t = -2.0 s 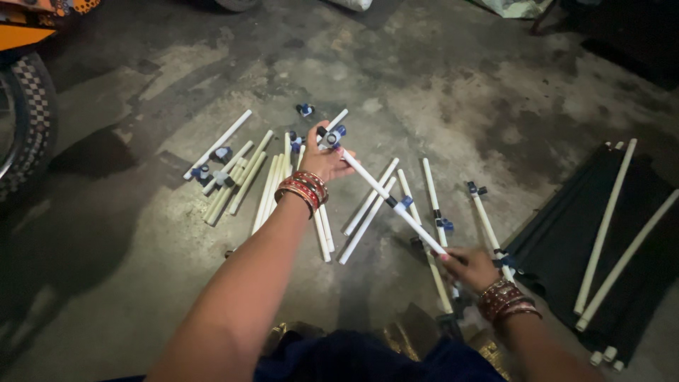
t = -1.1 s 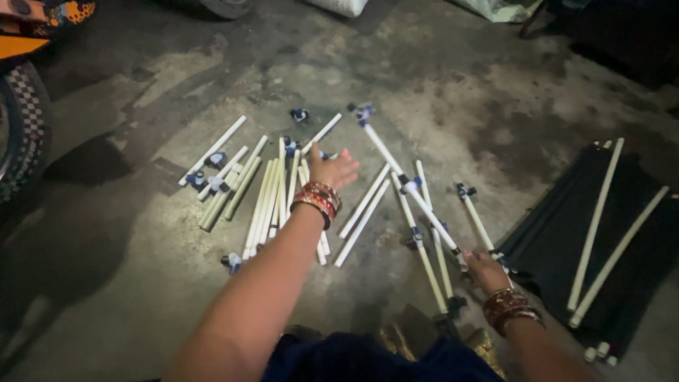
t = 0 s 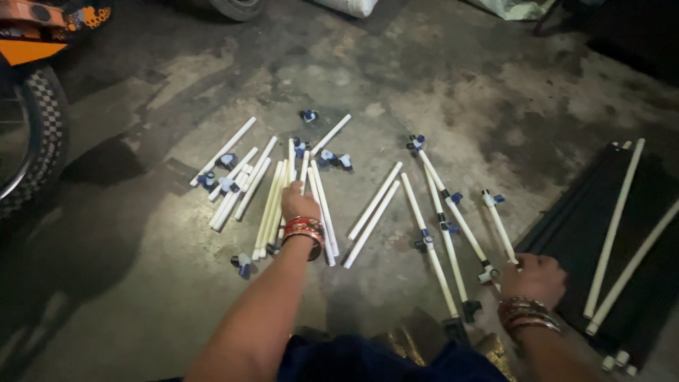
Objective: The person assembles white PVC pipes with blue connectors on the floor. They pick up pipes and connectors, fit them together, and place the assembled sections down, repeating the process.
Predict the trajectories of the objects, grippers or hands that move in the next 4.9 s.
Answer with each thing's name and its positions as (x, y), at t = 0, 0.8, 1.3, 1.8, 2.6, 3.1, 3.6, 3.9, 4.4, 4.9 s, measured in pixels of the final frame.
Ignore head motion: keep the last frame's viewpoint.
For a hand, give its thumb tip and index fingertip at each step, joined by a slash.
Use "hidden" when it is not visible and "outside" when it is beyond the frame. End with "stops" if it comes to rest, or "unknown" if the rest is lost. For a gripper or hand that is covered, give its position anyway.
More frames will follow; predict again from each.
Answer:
white pipe assembly with blue connectors: (507, 244) (515, 234) (444, 231) (435, 225) stops
short white pipe: (253, 189) (258, 189) (337, 150) (334, 158) (330, 160) (334, 149) (308, 165) (282, 200) (314, 234) (314, 234)
short white pipe: (230, 203) (230, 203) (230, 203) (230, 203) (230, 203) (230, 203) (230, 203) (230, 203) (236, 194) (248, 171)
left hand: (309, 197)/(303, 187) (255, 211)/(251, 206) (371, 167)/(362, 164) (368, 167)/(359, 163) (368, 171)/(363, 170) (372, 169)/(369, 170) (320, 189)/(317, 182) (280, 212)/(274, 204) (233, 218)/(228, 214) (270, 195)/(264, 193)
right hand: (511, 264)/(520, 259) (512, 260)/(528, 246) (451, 240)/(452, 237) (441, 235)/(443, 231) (440, 235)/(443, 232) (439, 235)/(440, 235) (438, 233)/(440, 230) (442, 235)/(447, 233) (439, 232)/(442, 229) (438, 236)/(442, 237)

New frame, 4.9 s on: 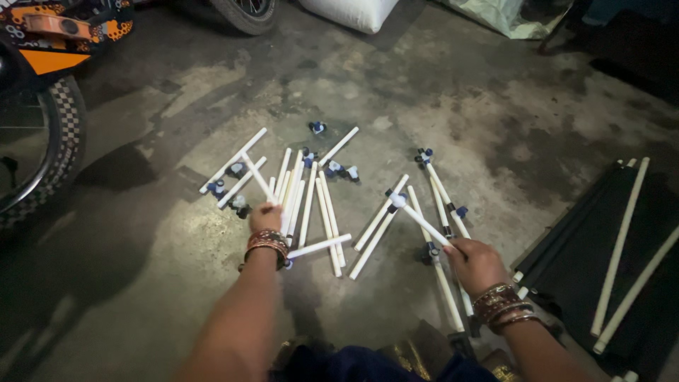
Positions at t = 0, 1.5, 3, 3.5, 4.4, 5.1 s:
short white pipe: (261, 181) (338, 173) (356, 193) (349, 192) (301, 221) (296, 250)
short white pipe: (232, 215) (232, 215) (232, 215) (232, 215) (232, 215) (267, 207)
left hand: (281, 205)/(275, 203) (345, 166)/(353, 166) (362, 193)/(364, 187) (361, 196)/(367, 193) (321, 222)/(321, 216) (273, 231)/(262, 230)

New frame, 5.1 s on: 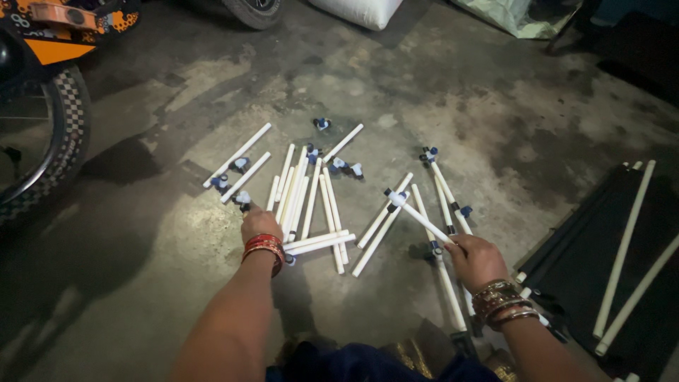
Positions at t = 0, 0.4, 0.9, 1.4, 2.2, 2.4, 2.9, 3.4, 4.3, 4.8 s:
short white pipe: (272, 199) (266, 191) (346, 172) (353, 172) (347, 164) (342, 167) (345, 164) (341, 163) (337, 171) (352, 193)
left hand: (277, 224)/(266, 223) (274, 198)/(274, 194) (356, 176)/(356, 171) (367, 177)/(366, 174) (366, 176)/(364, 172) (360, 172)/(360, 172) (364, 174)/(361, 168) (359, 166)/(358, 168) (343, 166)/(337, 169) (356, 193)/(359, 185)
right hand: (447, 243)/(450, 240) (449, 243)/(452, 240) (446, 243)/(449, 240) (452, 243)/(455, 239) (448, 239)/(451, 239) (442, 237)/(442, 235) (446, 239)/(447, 240) (443, 237)/(442, 239) (437, 242)/(437, 245) (461, 245)/(459, 257)

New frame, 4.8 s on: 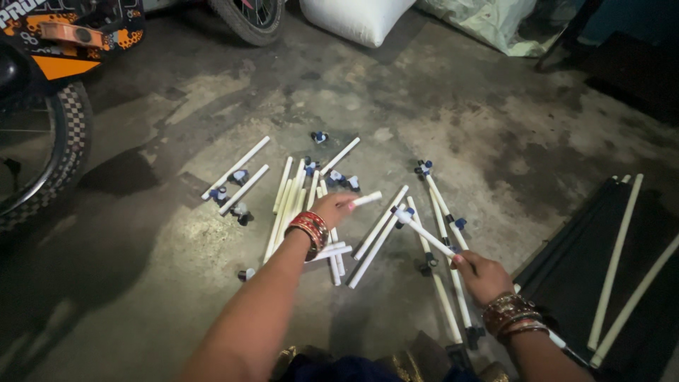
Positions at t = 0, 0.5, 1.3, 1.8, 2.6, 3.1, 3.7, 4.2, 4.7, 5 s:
white pipe assembly with blue connectors: (445, 249) (446, 248) (434, 248) (434, 248) (434, 244) (430, 245) (433, 248) (498, 244) (468, 252) (450, 255)
short white pipe: (349, 205) (357, 210) (342, 196) (342, 187) (341, 182) (338, 184) (342, 187) (459, 156) (388, 172) (361, 189)
left hand: (354, 205)/(357, 197) (359, 211)/(363, 206) (339, 175)/(302, 171) (342, 183)/(339, 179) (350, 180)/(348, 178) (351, 180)/(348, 181) (354, 188)/(354, 184) (345, 200)/(352, 203) (359, 199)/(354, 206) (356, 188)/(357, 188)
right hand: (457, 257)/(455, 269) (456, 255)/(456, 263) (445, 255)/(445, 258) (446, 255)/(445, 258) (443, 250)/(444, 252) (443, 254)/(441, 259) (444, 255)/(443, 258) (504, 254)/(506, 259) (481, 266)/(480, 263) (460, 263)/(459, 257)

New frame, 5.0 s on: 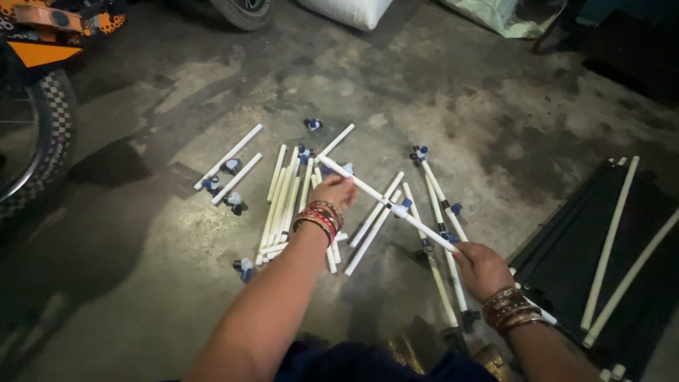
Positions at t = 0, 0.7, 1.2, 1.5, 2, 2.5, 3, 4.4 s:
white pipe assembly with blue connectors: (445, 244) (443, 239) (436, 241) (435, 240) (437, 237) (436, 237) (436, 237) (439, 228)
short white pipe: (353, 179) (308, 205) (323, 178) stops
left hand: (350, 178)/(351, 179) (309, 211)/(312, 212) (255, 218)/(246, 209) (275, 235)/(273, 217) (256, 229)/(254, 218) (274, 234)/(270, 208) (268, 239)/(272, 212) (258, 202)/(254, 199)
right hand: (455, 251)/(454, 246) (452, 248)/(454, 244) (444, 250)/(447, 247) (442, 247)/(444, 241) (444, 245)/(446, 241) (445, 246)/(446, 241) (444, 244)/(445, 240) (446, 236)/(447, 232)

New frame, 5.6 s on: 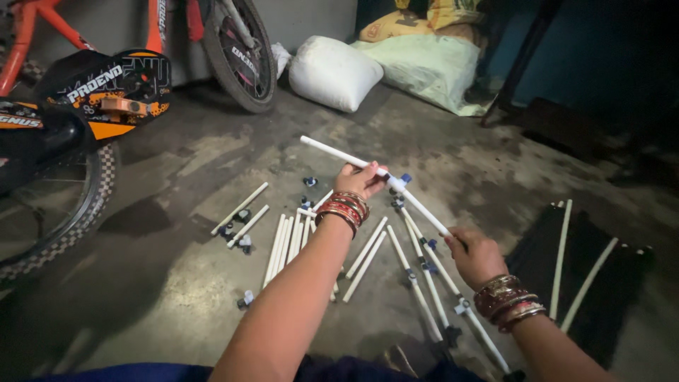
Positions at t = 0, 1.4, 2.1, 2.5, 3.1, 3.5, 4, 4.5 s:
white pipe assembly with blue connectors: (441, 228) (450, 235) (439, 237) (450, 239) (472, 273) (475, 279) (476, 269) (476, 269)
short white pipe: (339, 155) (360, 156) (354, 162) (385, 163) (429, 209) (431, 214) stops
white pipe assembly with black foot: (424, 266) (424, 266) (424, 266) (424, 266) (424, 266) (424, 266) (424, 266) (422, 250)
left hand: (374, 164)/(370, 165) (379, 172)/(387, 172) (375, 176)/(377, 175) (383, 190)/(383, 193) (358, 237)/(358, 237) (363, 245)/(365, 246) stops
right hand: (449, 238)/(449, 232) (461, 243)/(448, 252) (452, 244)/(440, 251) (459, 248)/(454, 255) (475, 284)/(477, 274) (479, 292)/(479, 276) (434, 294)/(441, 282) (432, 279)/(433, 269)

